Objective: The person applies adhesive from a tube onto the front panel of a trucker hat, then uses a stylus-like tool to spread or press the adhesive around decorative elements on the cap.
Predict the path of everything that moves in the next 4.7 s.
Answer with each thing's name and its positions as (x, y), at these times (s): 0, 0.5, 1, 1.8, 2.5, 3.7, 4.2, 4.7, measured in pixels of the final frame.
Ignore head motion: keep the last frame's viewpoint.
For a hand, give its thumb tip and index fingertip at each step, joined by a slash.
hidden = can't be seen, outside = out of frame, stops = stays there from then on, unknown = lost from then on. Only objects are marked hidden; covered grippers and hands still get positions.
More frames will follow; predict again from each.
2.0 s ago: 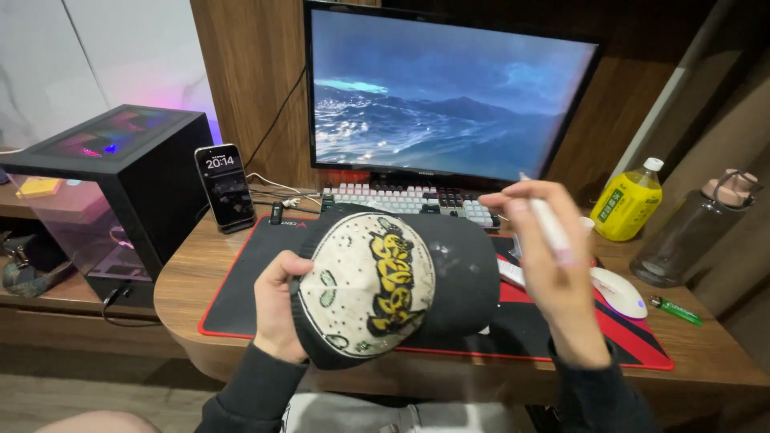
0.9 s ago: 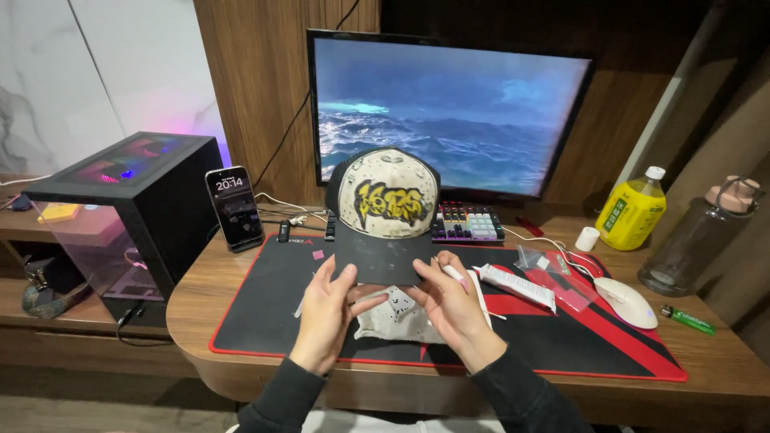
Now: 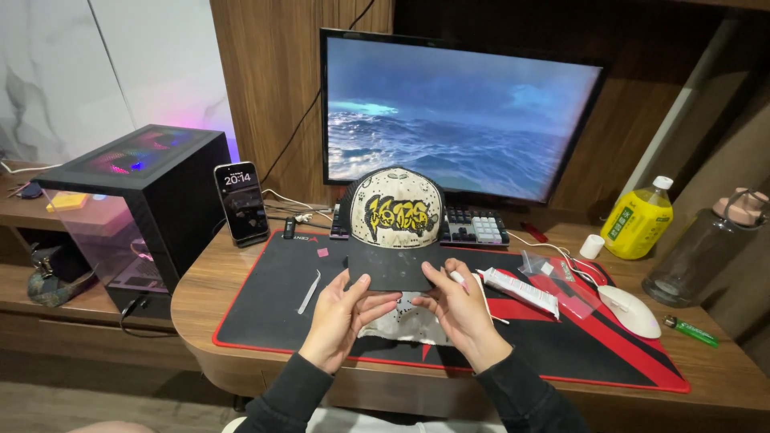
black and white trucker hat with yellow graffiti: (392, 229) (392, 226) (393, 224) (393, 226) (388, 225) (259, 272) stops
white stylus pen: (458, 279) (459, 276) (455, 278) (460, 276) (444, 283) (467, 295) (486, 280) (493, 315)
left hand: (370, 275)/(364, 278) (369, 280)/(353, 266) (364, 273)/(342, 264) (373, 281)/(378, 263) (355, 273)/(339, 261) (214, 323)/(216, 316) (194, 319)/(185, 323) (342, 309)/(337, 309)
right hand: (425, 265)/(447, 273) (426, 263)/(448, 272) (423, 266)/(445, 275) (427, 264)/(451, 268) (414, 267)/(434, 272) (488, 301)/(462, 297) (487, 298)/(470, 274) (492, 334)/(485, 303)

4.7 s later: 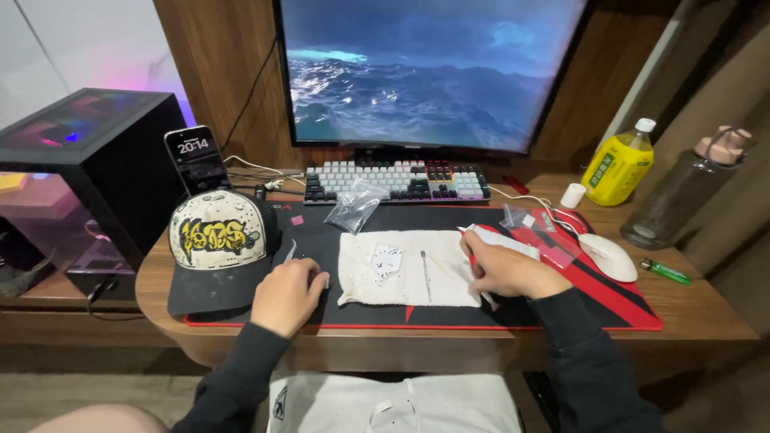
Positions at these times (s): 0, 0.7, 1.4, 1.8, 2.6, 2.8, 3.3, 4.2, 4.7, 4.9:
white stylus pen: (476, 271) (460, 291) stops
white adhesive tube: (508, 244) (494, 230) (428, 263) (419, 265) stops
small white nozzle cap: hidden hidden (384, 228) (391, 238) (390, 237) (390, 237) (389, 238) (396, 242) (390, 248) (388, 250)
left hand: (322, 277)/(317, 277) (318, 259)/(315, 257) (387, 226)/(388, 215) (382, 231)/(387, 234) (381, 228)/(383, 233) (381, 228)/(383, 233) (382, 227)/(382, 233) (404, 245)/(405, 252) (399, 245)/(381, 259) (400, 248)/(379, 261)
right hand: (476, 291)/(468, 260) (480, 241)/(482, 216) (390, 274)/(402, 287) (394, 277)/(412, 284) (391, 279)/(400, 285) (391, 279)/(396, 285) (388, 281)/(404, 288) (389, 273)/(411, 284) stops

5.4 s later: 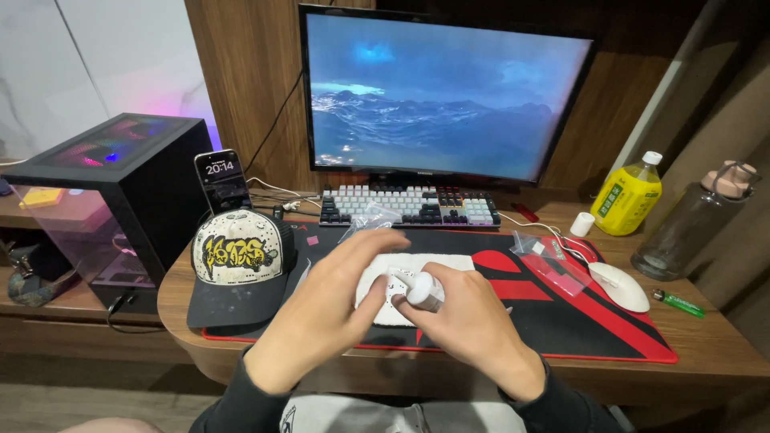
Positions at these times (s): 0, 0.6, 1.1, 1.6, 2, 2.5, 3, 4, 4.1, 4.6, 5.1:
white adhesive tube: (425, 291) (422, 296) (437, 309) (522, 255) (532, 272) (547, 297) stops
small white nozzle cap: (398, 275) hidden hidden (505, 241) (504, 250) (503, 263) stops
clear zip bag of black rhinestones: (372, 221) (372, 221) (372, 221) (372, 221) (372, 221) (372, 221) (365, 218) (357, 326) hidden hidden hidden
left hand: (386, 277)/(406, 246) (402, 282)/(391, 295) (400, 301)/(413, 305) (357, 274)/(358, 253) (375, 306)/(372, 260) (342, 256)/(335, 235) (365, 253)/(354, 243) (400, 256)/(395, 253) (403, 266)/(396, 262) (406, 265)/(405, 266) (403, 281)/(381, 274)
right hand: (397, 299)/(428, 308) (403, 304)/(436, 306) (404, 346)/(429, 333) (504, 264)/(526, 247) (486, 262)/(488, 247) (414, 276)/(382, 250) (370, 221)/(387, 226) (395, 258)/(399, 262) (398, 263)/(402, 271) (417, 262)/(406, 269) (414, 266)/(406, 270)

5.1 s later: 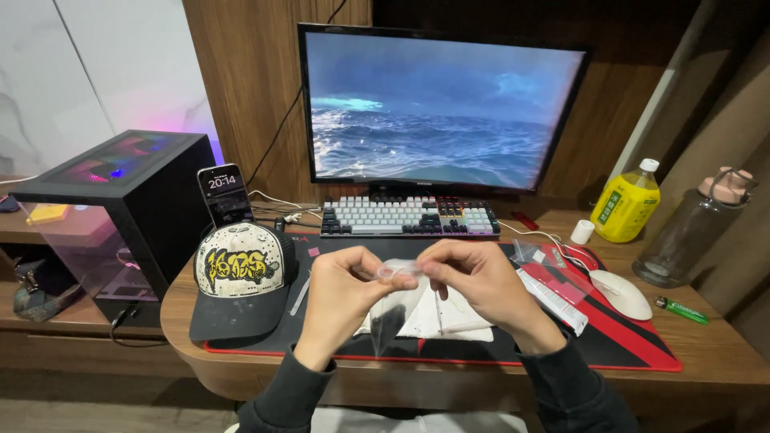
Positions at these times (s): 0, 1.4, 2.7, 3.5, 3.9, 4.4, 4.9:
clear zip bag of black rhinestones: (392, 307) (405, 311) (338, 273) (374, 297) (353, 291) (347, 286) (336, 262)
small white plastic tray: (400, 287) (400, 287) (402, 292) (395, 282) (372, 272) (366, 263) (411, 245)
left hand: (412, 282)/(391, 276) (376, 270)/(396, 271) (352, 256)/(347, 240) (400, 304)/(381, 270) (387, 293)/(369, 264) (382, 284)/(360, 258) (361, 251)/(337, 231)
right hand: (422, 268)/(415, 272) (428, 280)/(426, 287) (427, 298)/(391, 288) (408, 298)/(389, 269) (380, 288)/(368, 238) (376, 276)/(386, 220) (426, 259)/(432, 223)

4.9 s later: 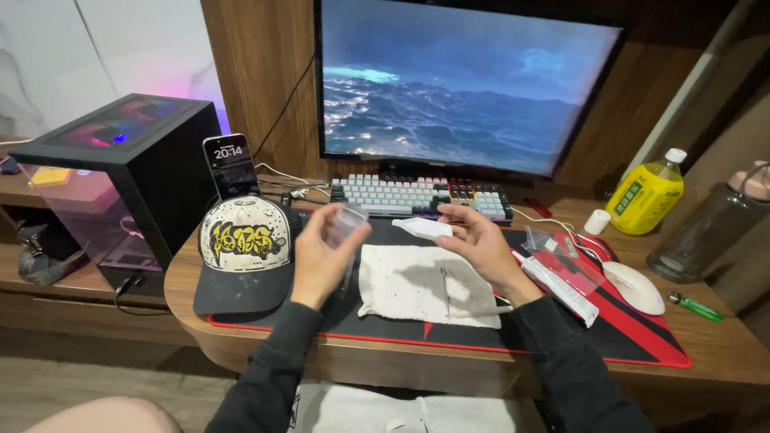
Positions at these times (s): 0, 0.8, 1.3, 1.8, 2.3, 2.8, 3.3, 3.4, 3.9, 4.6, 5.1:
clear zip bag of black rhinestones: (345, 241) (348, 234) (347, 247) (402, 212) (416, 202) (402, 208) (398, 221) (397, 214) (382, 237) (372, 248) (372, 248)
small white plastic tray: (422, 227) (429, 242) stops
left hand: (370, 230)/(345, 209) (358, 237)/(329, 223) (349, 223)/(338, 208) (400, 190)/(395, 183) (403, 161)/(403, 177) (395, 162)/(400, 183) (337, 227)/(333, 221) (336, 236)/(328, 230) (326, 220)/(324, 217) (347, 266)/(349, 257) (340, 289)/(343, 285)
right hand: (437, 242)/(444, 205) (454, 243)/(452, 230) (426, 249)/(425, 239) (410, 190)/(406, 187) (421, 173)/(418, 182) (410, 179)/(405, 189) (407, 195)/(402, 199) (407, 198)/(405, 200) (377, 215)/(376, 216) (546, 258)/(551, 249) (542, 276)/(574, 262)

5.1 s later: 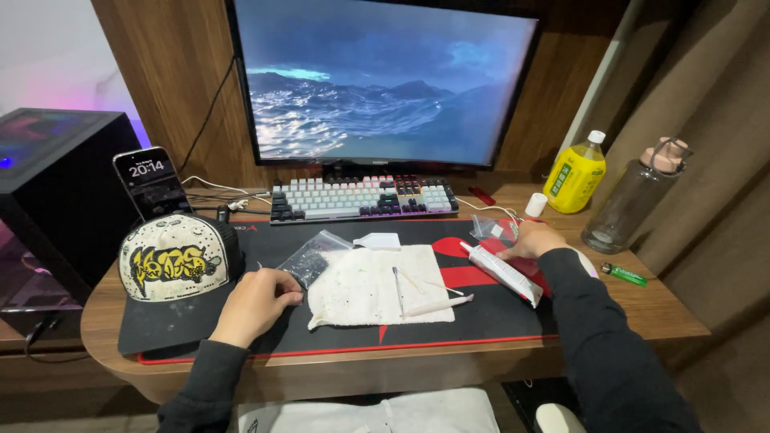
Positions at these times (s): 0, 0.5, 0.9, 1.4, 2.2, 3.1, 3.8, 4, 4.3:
clear zip bag with pink wax pad: (515, 250) (507, 237) (497, 217) (371, 299) (353, 299) (363, 322) (381, 327) (378, 321) (378, 317)
left hand: (298, 299)/(300, 295) (297, 300)/(298, 296) (297, 265)/(302, 260) (327, 262)/(335, 251) (367, 268)/(354, 273) (359, 282)/(357, 279) (339, 259)/(367, 229) (353, 255)/(358, 235) (351, 263)/(347, 239)
right hand: (496, 261)/(523, 244) (509, 259)/(518, 239) (485, 232)/(488, 207) (368, 284)/(373, 286) (363, 269)/(364, 253) (377, 300)/(379, 298) (357, 298)/(382, 286) (359, 294)/(381, 282) (361, 286)/(383, 272)

